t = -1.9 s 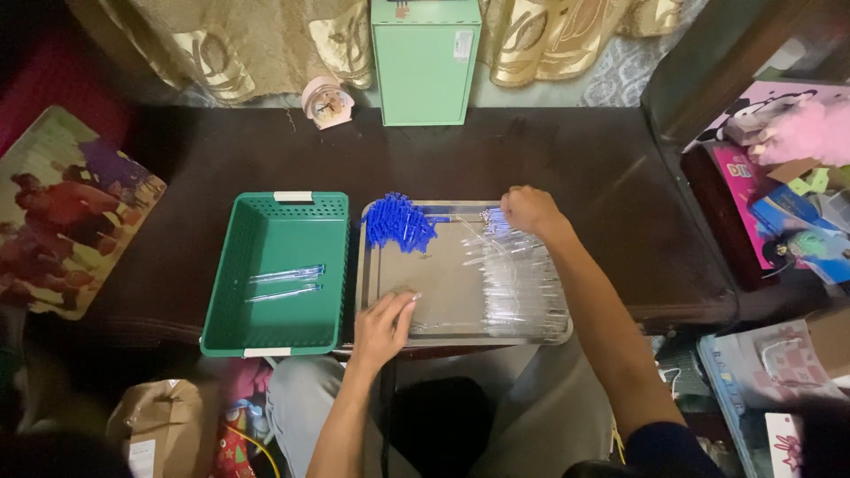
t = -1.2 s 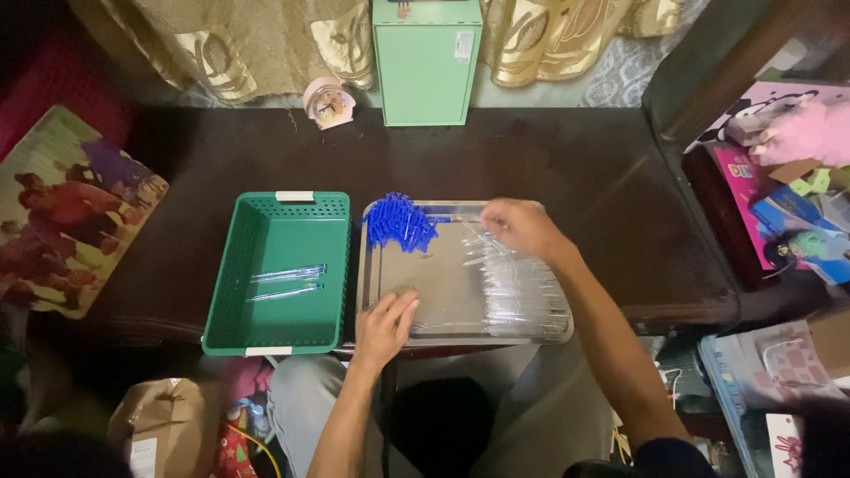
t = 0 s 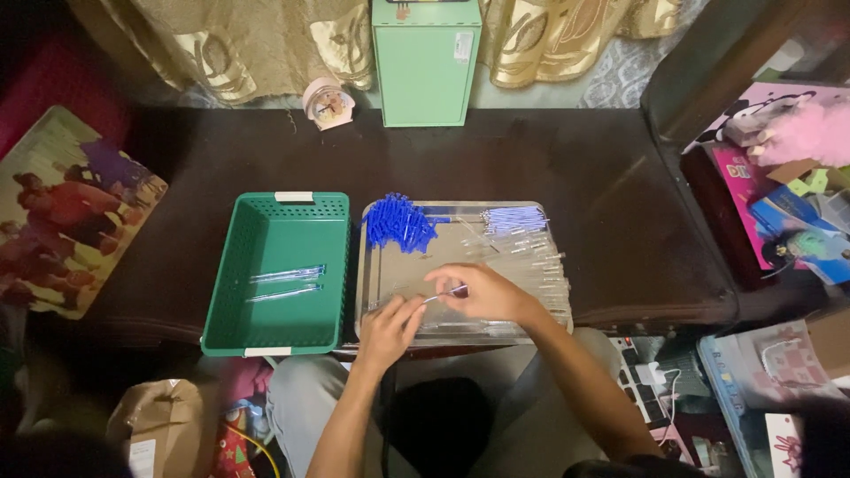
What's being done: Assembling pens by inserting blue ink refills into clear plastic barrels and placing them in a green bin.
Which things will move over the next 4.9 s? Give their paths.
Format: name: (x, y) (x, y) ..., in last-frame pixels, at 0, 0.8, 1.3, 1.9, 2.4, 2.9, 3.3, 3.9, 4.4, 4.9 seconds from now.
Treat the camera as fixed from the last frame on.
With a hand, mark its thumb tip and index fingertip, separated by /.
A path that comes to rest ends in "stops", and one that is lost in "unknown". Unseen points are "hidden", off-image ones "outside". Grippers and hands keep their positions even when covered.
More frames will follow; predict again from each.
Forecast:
right hand: (446, 300)/(430, 278) (434, 256)/(430, 236) (442, 244)/(436, 231) (435, 239)/(436, 233) (438, 235)/(438, 233) (439, 232)/(436, 220) (436, 231)/(436, 216) (436, 227)/(432, 214) (430, 227)/(428, 220) (436, 215)/(433, 212)

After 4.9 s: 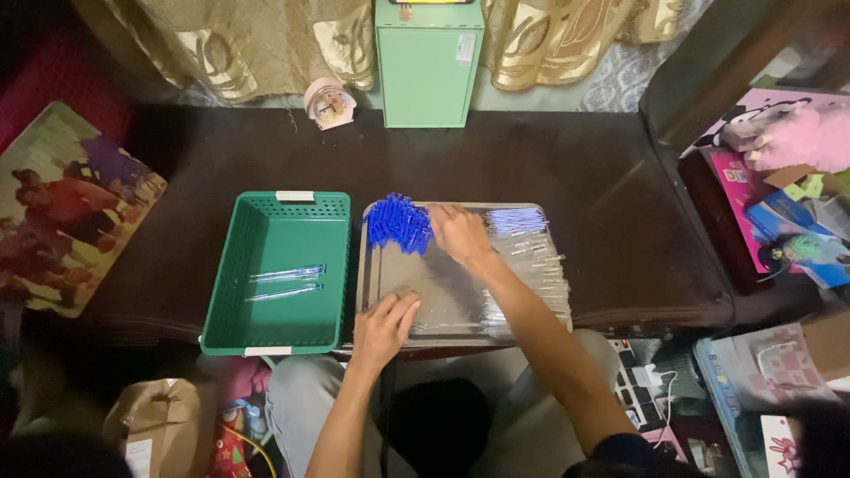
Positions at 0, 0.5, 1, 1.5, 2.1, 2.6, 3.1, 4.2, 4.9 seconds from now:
clear plastic pen barrel: (406, 305) (407, 305) (410, 308) (411, 308) (411, 311) (409, 314) (409, 316) (285, 287) (287, 282)
blue plastic pen plunger: (433, 226) (440, 252) (441, 293) (433, 298) (423, 304) (422, 307) (419, 309) hidden hidden
left hand: (416, 304)/(419, 299) (415, 304)/(418, 298) (417, 307)/(421, 301) (418, 306)/(418, 300) (421, 307)/(417, 306) (418, 310)/(414, 309) (421, 310)/(417, 307) (290, 308)/(294, 309) (285, 295)/(292, 289)
right hand: (435, 216)/(432, 213) (452, 247)/(448, 244) (443, 278)/(442, 272) (425, 306)/(422, 299) (425, 303)/(421, 302) (417, 312)/(409, 282) (413, 315)/(404, 284) (452, 283)/(441, 259) (446, 283)/(438, 264)

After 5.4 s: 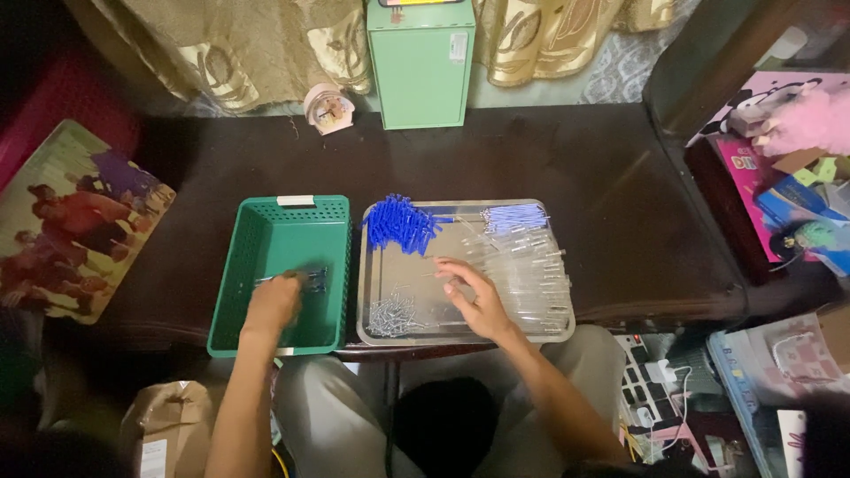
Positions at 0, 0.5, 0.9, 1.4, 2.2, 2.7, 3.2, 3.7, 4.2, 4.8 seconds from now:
left hand: (293, 293)/(297, 295) (293, 297)/(297, 289) (291, 296)/(294, 288) (433, 296)/(432, 290) (509, 284)/(499, 273) (507, 294)/(508, 274) (504, 294)/(505, 289) (509, 288)/(510, 291) (508, 291)/(510, 291) (471, 269)/(476, 261)
right hand: (443, 282)/(435, 265) (441, 286)/(434, 268) (443, 283)/(436, 268) (491, 256)/(486, 254) (518, 257)/(510, 259) (512, 257)/(505, 263) stops

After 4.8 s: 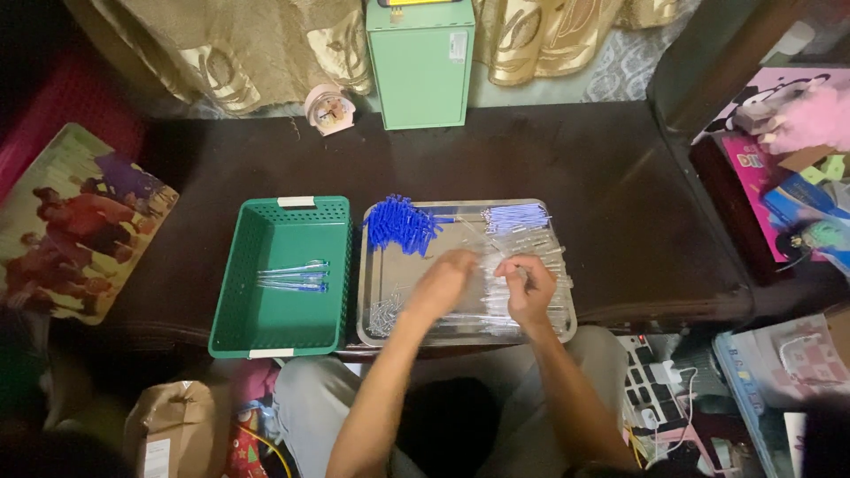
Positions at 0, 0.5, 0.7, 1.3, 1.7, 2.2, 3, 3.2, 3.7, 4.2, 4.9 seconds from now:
clear plastic pen barrel: (473, 263) (399, 274) (397, 279) (393, 282) (394, 282) (398, 287) (407, 297) stops
small metal spring: hidden hidden hidden hidden (412, 322) (417, 283) (420, 285) (418, 286) hidden hidden hidden
thin blue ink refill: hidden hidden hidden hidden hidden hidden hidden hidden hidden (513, 211) (487, 229)
left hand: (470, 270)/(475, 262) (402, 280)/(406, 268) (401, 286)/(401, 274) (394, 288)/(395, 281) (395, 289)/(396, 281) (398, 292)/(400, 287) (411, 299)/(412, 296) (412, 299)/(412, 296) (409, 295)/(411, 292) (414, 297)/(413, 296) (411, 296)/(418, 290)
right hand: (508, 263)/(503, 267) (421, 328)/(415, 310) (419, 330)/(420, 318) (414, 326)/(419, 324) (412, 326)/(418, 321) (429, 294)/(418, 286) (434, 285)/(422, 281) (432, 288)/(417, 280) (486, 219)/(481, 202) (517, 216)/(514, 211) (493, 231)/(489, 223)

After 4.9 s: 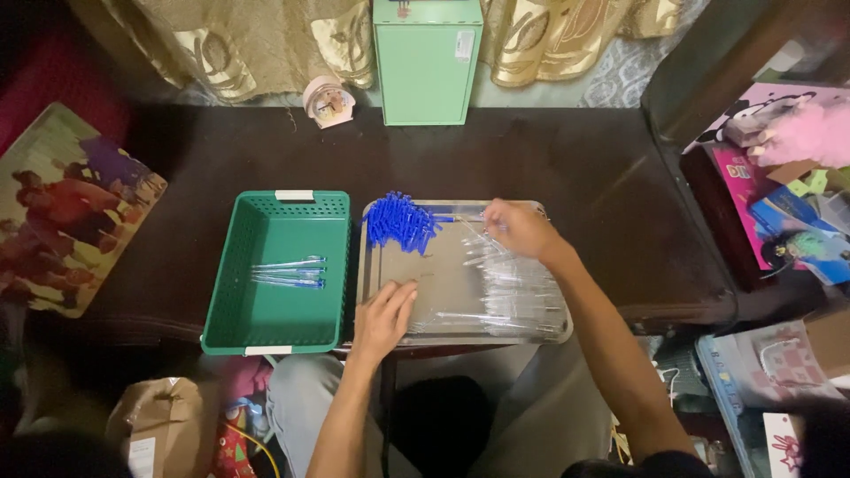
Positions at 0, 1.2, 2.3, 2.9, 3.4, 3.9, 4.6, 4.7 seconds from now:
thin blue ink refill: (487, 228) (446, 285) hidden hidden hidden hidden hidden hidden
blue plastic pen plunger: hidden hidden (443, 220) (443, 219) (438, 212) (425, 274) (421, 289) (421, 291)
right hand: (493, 231)/(489, 223) (449, 295)/(438, 281) (460, 233)/(456, 222) (448, 224)/(451, 220) (451, 218)/(454, 212) (444, 274)/(438, 276) (436, 287)/(431, 288) (436, 288)/(431, 288)

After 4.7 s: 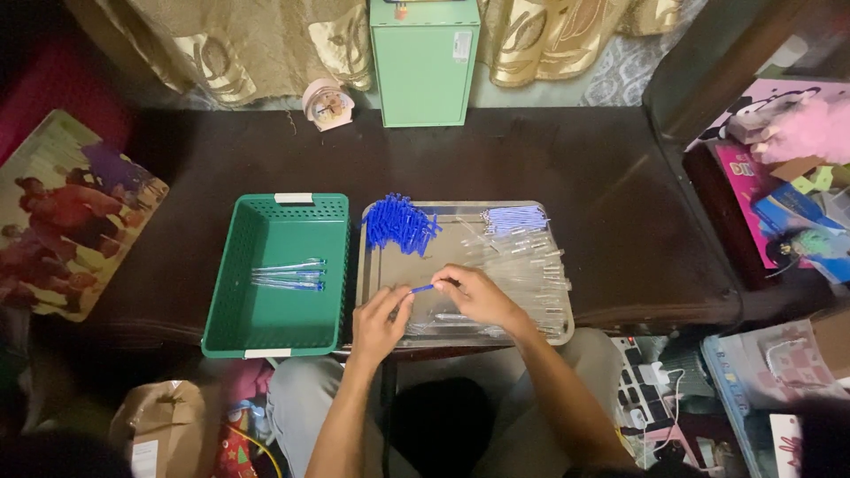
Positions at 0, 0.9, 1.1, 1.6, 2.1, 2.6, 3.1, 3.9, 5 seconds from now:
clear plastic pen barrel: (400, 296) (407, 304) (406, 306) (405, 307) (341, 274) (288, 275) stops
blue plastic pen plunger: (422, 288) (418, 298) (415, 299) (413, 300) (362, 263) hidden hidden hidden hidden
left hand: (411, 296)/(411, 293) (424, 300)/(421, 296) (422, 300)/(418, 299) (423, 300)/(414, 302) (345, 286)/(359, 271) (275, 287)/(287, 280) (282, 291)/(299, 280) (283, 294)/(298, 278) (393, 275)/(402, 268)
right hand: (438, 285)/(432, 286) (429, 293)/(420, 293) (429, 294)/(416, 292) (427, 295)/(414, 290) (449, 275)/(443, 263) (462, 263)/(455, 253) (464, 261)/(458, 251) (464, 262)/(457, 252) (473, 257)/(468, 248)

